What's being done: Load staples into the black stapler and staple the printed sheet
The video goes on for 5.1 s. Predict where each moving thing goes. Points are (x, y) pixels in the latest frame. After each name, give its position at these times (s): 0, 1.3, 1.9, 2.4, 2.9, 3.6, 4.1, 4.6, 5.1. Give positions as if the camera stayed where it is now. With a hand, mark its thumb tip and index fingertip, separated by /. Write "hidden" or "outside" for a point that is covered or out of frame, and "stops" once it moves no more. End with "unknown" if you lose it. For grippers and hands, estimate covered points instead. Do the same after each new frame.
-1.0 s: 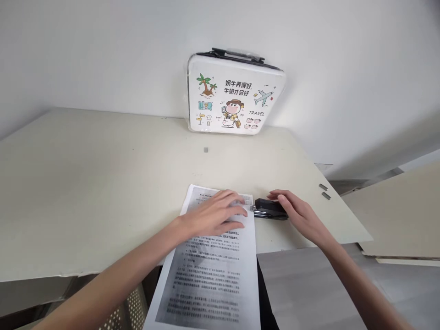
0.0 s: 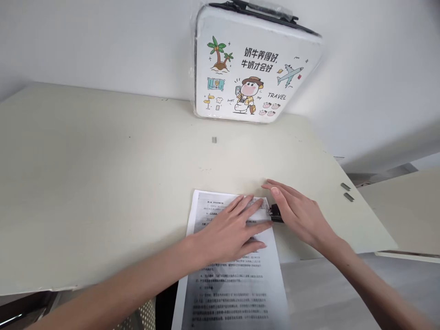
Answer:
black stapler: (276, 213) (276, 213) (276, 214) (275, 214) (271, 213) (271, 212) (292, 213) (317, 201) (339, 195)
printed paper sheet: (232, 266) (232, 264) (232, 266) (231, 267) (230, 264) (231, 264) (222, 262) (230, 248) (291, 179)
left hand: (267, 248)/(272, 224) (267, 247)/(273, 225) (267, 247)/(272, 225) (266, 247)/(272, 224) (265, 245)/(274, 223) (265, 245)/(276, 223) (235, 215)/(244, 204) (192, 270)/(205, 224) (281, 183)/(269, 160)
right hand: (275, 190)/(263, 191) (273, 191)/(261, 190) (273, 193)/(260, 190) (273, 194)/(260, 190) (271, 196)/(260, 187) (270, 194)/(259, 185) (297, 222)/(296, 211) (325, 208)/(319, 201) (347, 203)/(339, 197)

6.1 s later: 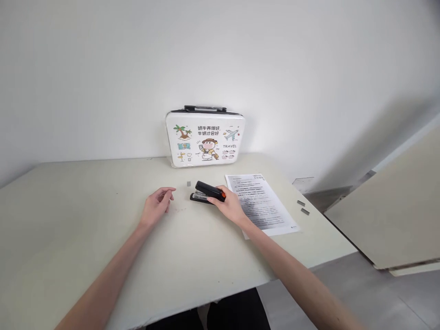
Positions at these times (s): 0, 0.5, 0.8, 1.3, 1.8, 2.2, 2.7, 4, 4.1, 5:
black stapler: (208, 193) (196, 201) (197, 201) (197, 202) (197, 200) (190, 205) (194, 203) (203, 198) (203, 199) (175, 184)
left hand: (173, 192)/(176, 193) (172, 192)/(175, 194) (166, 191)/(170, 191) (153, 191)/(157, 189) (160, 186)/(170, 190) (166, 197)/(178, 193) (177, 195)/(182, 193) (168, 194)/(171, 193) (164, 193)/(167, 194) (156, 193)/(167, 191)
right hand: (210, 198)/(214, 193) (202, 194)/(200, 194) (209, 189)/(204, 192) (210, 189)/(203, 192) (202, 202)/(199, 197) (200, 205)/(188, 209) (203, 204)/(190, 208) (202, 200)/(206, 196) (201, 202)/(205, 198) (164, 204)/(166, 200)

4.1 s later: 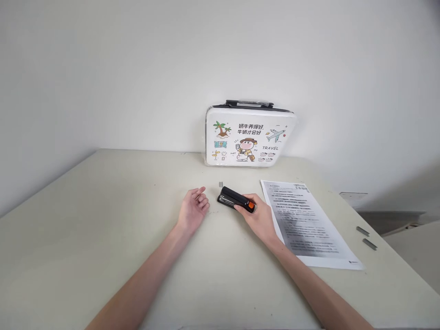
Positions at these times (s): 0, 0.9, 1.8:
black stapler: (236, 200) (207, 179) (207, 179)
small strip of staples: (197, 202) hidden (358, 223)
left hand: (199, 189)/(202, 190) (192, 188)/(202, 186) (204, 188)/(214, 189)
right hand: (237, 205)/(241, 200) (199, 201)/(202, 196) (353, 222)/(351, 222)

